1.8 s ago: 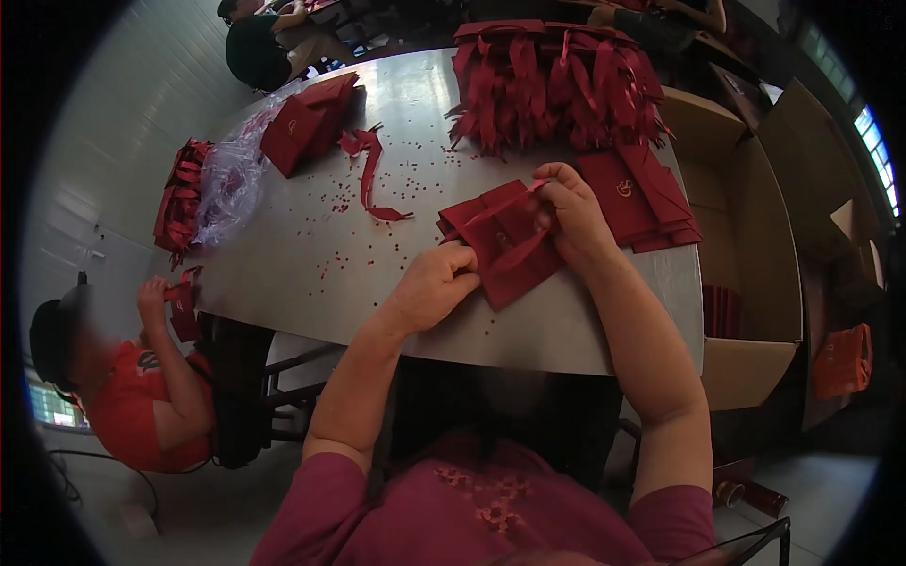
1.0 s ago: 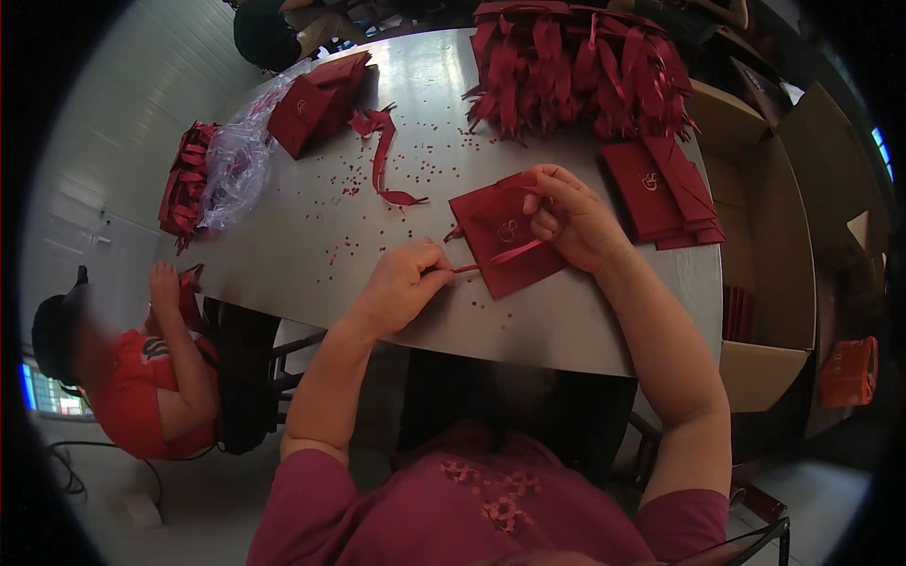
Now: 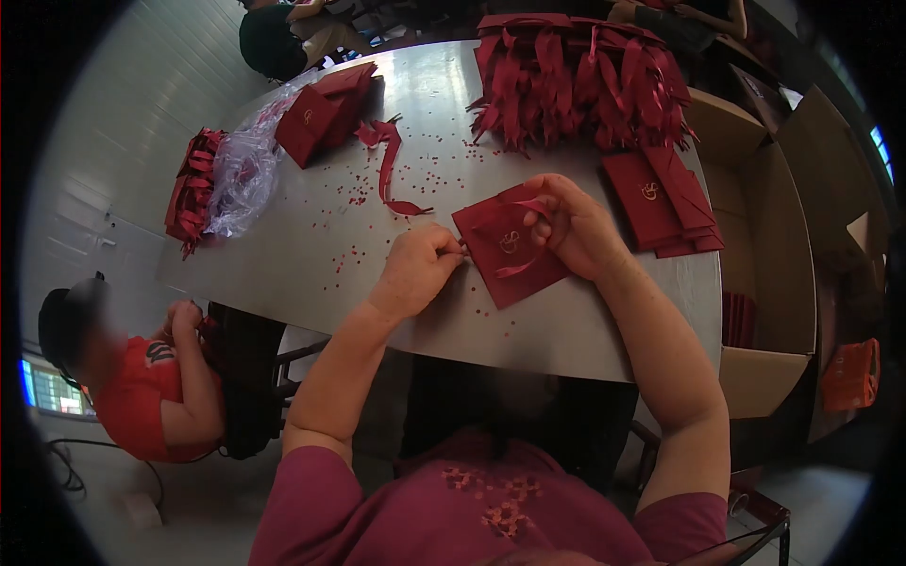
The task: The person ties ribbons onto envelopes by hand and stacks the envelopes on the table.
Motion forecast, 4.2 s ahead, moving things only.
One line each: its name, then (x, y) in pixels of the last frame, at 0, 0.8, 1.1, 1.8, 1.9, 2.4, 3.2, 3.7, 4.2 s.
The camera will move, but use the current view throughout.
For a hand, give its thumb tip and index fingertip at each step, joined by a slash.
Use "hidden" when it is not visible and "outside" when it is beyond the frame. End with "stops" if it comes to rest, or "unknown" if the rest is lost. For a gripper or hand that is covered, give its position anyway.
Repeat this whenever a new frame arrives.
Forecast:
red envelope with gold logo: (510, 246) (509, 254) (511, 254) (512, 251) (511, 253) (513, 256) (519, 262) (516, 241) (517, 240)
red satin ribbon: (514, 265) (462, 264) (459, 262) (441, 256) (463, 256) (491, 266) (462, 294) (473, 252) (459, 253)
left hand: (455, 256)/(452, 253) (392, 304)/(391, 305) (391, 308)/(390, 307) (477, 328)/(487, 268) (469, 329)/(474, 270) (476, 276)/(493, 272) (497, 267)/(503, 262) (444, 267)/(433, 241) (417, 278)/(415, 272)
right hand: (553, 182)/(534, 184) (546, 182)/(526, 194) (540, 185)/(521, 197) (528, 200)/(513, 215) (528, 200)/(513, 215) (521, 203)/(509, 218) (526, 203)/(512, 215) (501, 257)/(496, 234) (492, 272)/(490, 237)

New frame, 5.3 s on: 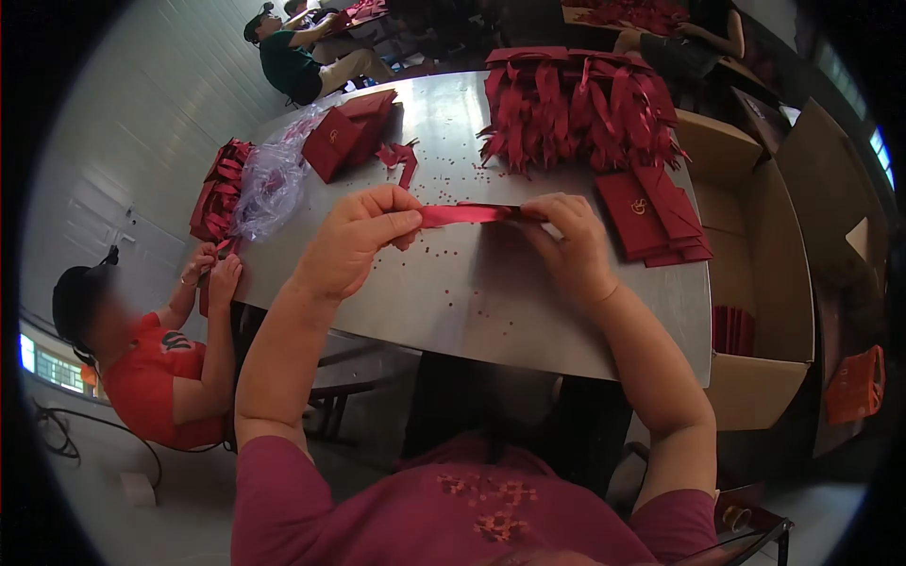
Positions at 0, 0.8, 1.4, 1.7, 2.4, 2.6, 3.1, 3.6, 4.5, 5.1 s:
red envelope with gold logo: (521, 216) (556, 285) (556, 285) (556, 285) (556, 285) (556, 285) (552, 270) (553, 265) (561, 268) (564, 265)
red satin ribbon: (460, 214) (472, 277) stops
red satin ribbon: (406, 177) (406, 177) (426, 234) (544, 199) (676, 400) (739, 360) (675, 336) (683, 329) stops
left hand: (414, 217)/(421, 216) (514, 263)/(506, 264) (501, 211)/(502, 209) (516, 211)/(516, 204) (539, 313)/(532, 312) (505, 240)/(493, 228) (524, 219)/(527, 210) (515, 207)/(525, 203) (521, 216)/(521, 212) (523, 223)/(523, 218)
right hand: (524, 238)/(520, 206) (533, 231)/(526, 220) (543, 211)/(532, 201) (560, 215)/(544, 189) (776, 318)/(779, 297) (667, 260)/(663, 245) (547, 222)/(545, 222) (554, 225)/(546, 221) (562, 219)/(561, 217) (574, 208)/(573, 205)

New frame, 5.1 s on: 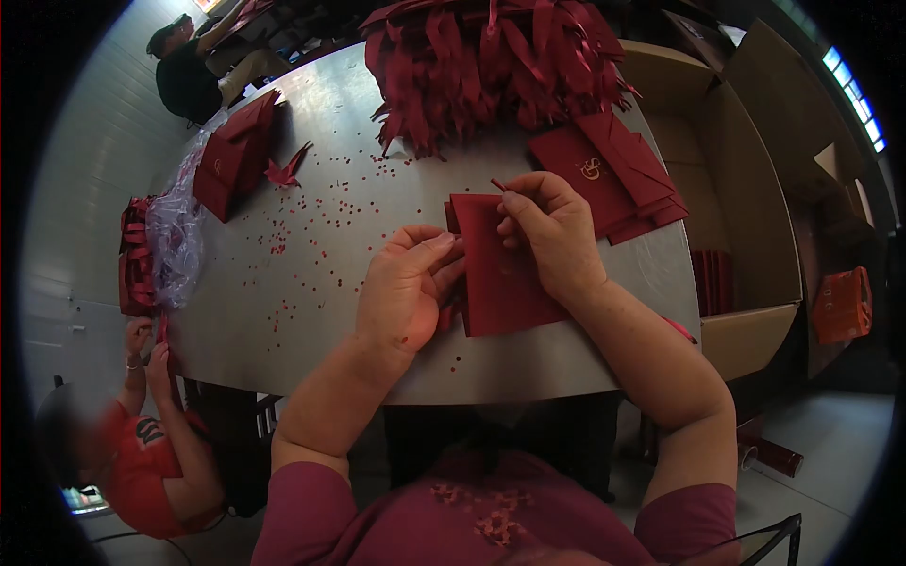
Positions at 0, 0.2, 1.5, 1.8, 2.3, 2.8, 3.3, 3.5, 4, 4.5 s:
red envelope with gold logo: (507, 269) (508, 272) (493, 258) (490, 254) (511, 267) (507, 275) (513, 292) (509, 291) (460, 253) (461, 257)
red satin ribbon: (675, 327) (676, 327) (667, 323) (665, 324) (631, 307) (650, 311) (659, 318) (441, 252) (496, 204) (477, 226)
left hand: (441, 236)/(440, 226) (455, 245)/(461, 233) (443, 221)/(448, 213) (446, 220)/(453, 213) (463, 239)/(463, 228) (467, 238)/(483, 220) (447, 264)/(449, 264) (409, 246)/(409, 251) (380, 214)/(383, 218) (395, 238)/(387, 245)
right hand: (507, 197)/(505, 190) (507, 196)/(505, 189) (478, 233)/(480, 233) (477, 231)/(481, 229) (485, 255)/(486, 241) (480, 236)/(478, 225) (477, 253)/(483, 249) (479, 264)/(479, 251) (616, 167)/(590, 172) (535, 183)/(533, 177)

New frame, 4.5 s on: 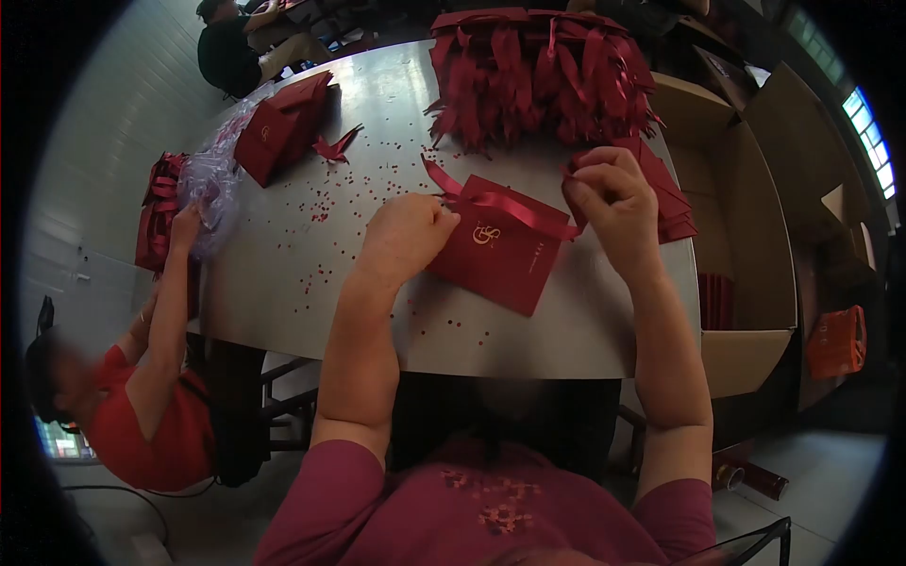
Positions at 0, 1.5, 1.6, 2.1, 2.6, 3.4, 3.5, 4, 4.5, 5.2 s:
red envelope with gold logo: (498, 245) (514, 244) (515, 243) (525, 244) (543, 237) (530, 217) (529, 218) (530, 233) (533, 231) (519, 231)
red satin ribbon: (524, 214) (514, 203) (520, 203) (525, 209) (533, 217) (513, 203) (510, 204) (527, 217) (540, 203) (505, 198)
left hand: (445, 218)/(435, 224) (467, 247)/(473, 221) (468, 247)/(473, 221) (474, 254)/(480, 231) (493, 262)/(493, 250) (479, 252)/(483, 245) (479, 257)/(482, 251) (474, 255)/(469, 250) (475, 258)/(477, 250) (425, 250)/(423, 247)
right hand: (576, 184)/(575, 180) (499, 253)/(499, 247) (500, 253)/(502, 247) (503, 263)/(506, 256) (500, 265)/(510, 257) (498, 255)/(506, 252) (496, 253)/(506, 248) (554, 202)/(561, 199) (560, 186)/(553, 184) (539, 195)/(533, 168)

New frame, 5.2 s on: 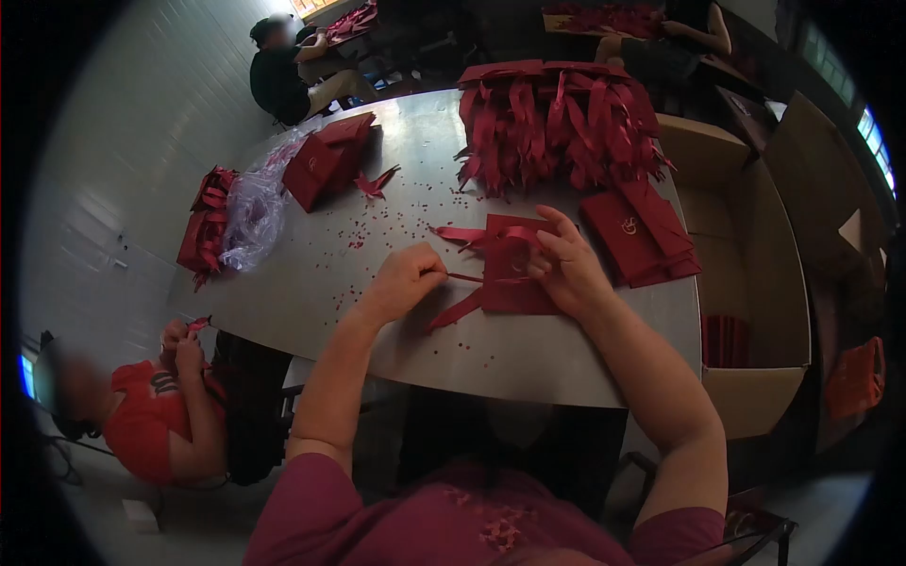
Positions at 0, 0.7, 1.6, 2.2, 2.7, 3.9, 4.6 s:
red envelope with gold logo: (527, 266) (521, 269) (524, 273) (519, 211) (566, 224) (579, 78) (590, 78)
red satin ribbon: (515, 236) (507, 243) (491, 262) (475, 253) (551, 256) (568, 118) (559, 116)
left hand: (444, 279)/(442, 276) (449, 263)/(448, 261) (483, 243)/(481, 217) (488, 202)/(490, 202) (443, 190)/(444, 213) (487, 211)/(476, 219) (484, 211)/(475, 217)
right hand: (544, 233)/(541, 210) (541, 235)/(540, 210) (514, 260)/(511, 235) (514, 282)/(517, 239) (542, 245)/(542, 219) (598, 100)/(588, 85) (627, 231)/(660, 196)

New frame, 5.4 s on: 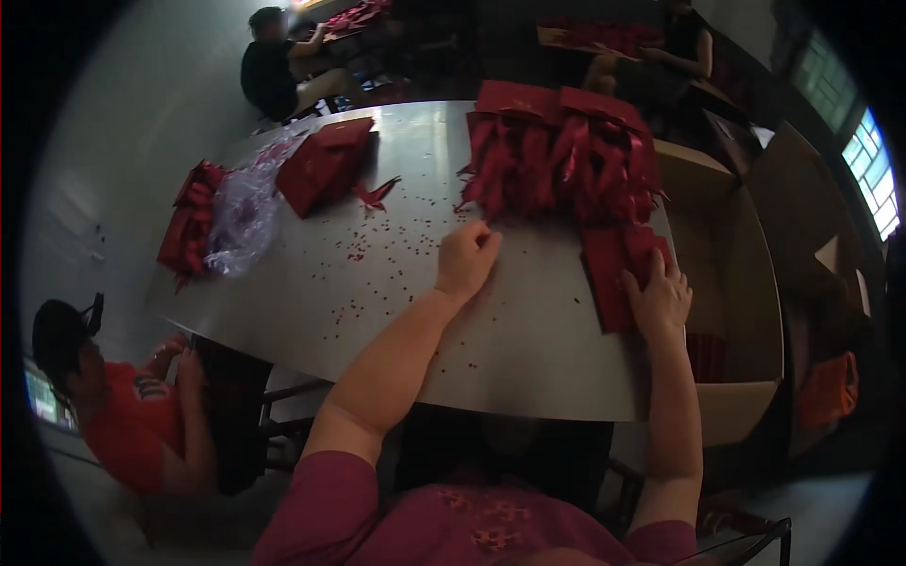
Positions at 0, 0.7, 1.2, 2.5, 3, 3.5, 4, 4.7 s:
bunch of red satin ribbons: (374, 194) (374, 194) (400, 195) (329, 135) (458, 209) (496, 283) stops
stack of red envelopes: (326, 164) (326, 164) (326, 164) (339, 180) (318, 187) (318, 187) (326, 171) (326, 166)
left hand: (496, 236)/(487, 242) (422, 204)/(395, 190) (402, 195)/(391, 178) (316, 116)/(321, 116) (487, 253)/(496, 243) (394, 184)/(389, 161) (370, 166)/(364, 153) (380, 141)/(376, 138)

